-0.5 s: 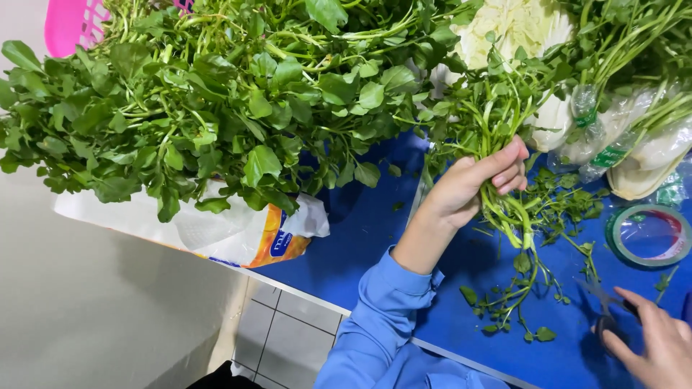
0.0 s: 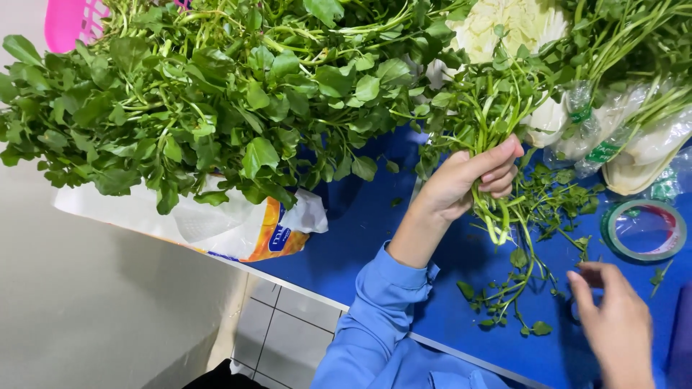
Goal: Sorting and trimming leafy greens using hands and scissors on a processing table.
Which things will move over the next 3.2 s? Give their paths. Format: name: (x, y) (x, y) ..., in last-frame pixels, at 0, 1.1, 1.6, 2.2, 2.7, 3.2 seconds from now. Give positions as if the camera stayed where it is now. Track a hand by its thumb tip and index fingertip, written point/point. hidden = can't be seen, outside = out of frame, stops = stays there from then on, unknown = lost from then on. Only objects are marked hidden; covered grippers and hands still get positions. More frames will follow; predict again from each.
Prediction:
bunch of watercress: (486, 130) (488, 127) (487, 127) (489, 137) (507, 137) (500, 130)
long watercress sprig: (529, 268) (609, 201) (582, 224) (623, 200) (586, 99) (546, 110)
left hand: (512, 145)/(523, 163) (519, 159)/(526, 142) (515, 151)/(526, 145) (530, 167)/(532, 161) (557, 189)/(544, 187) (552, 172)/(540, 163)
right hand: (576, 276)/(581, 270) (625, 220)/(611, 211) (587, 251)/(576, 232) (651, 175)/(635, 186) (573, 143)/(570, 163) (576, 171)/(562, 170)

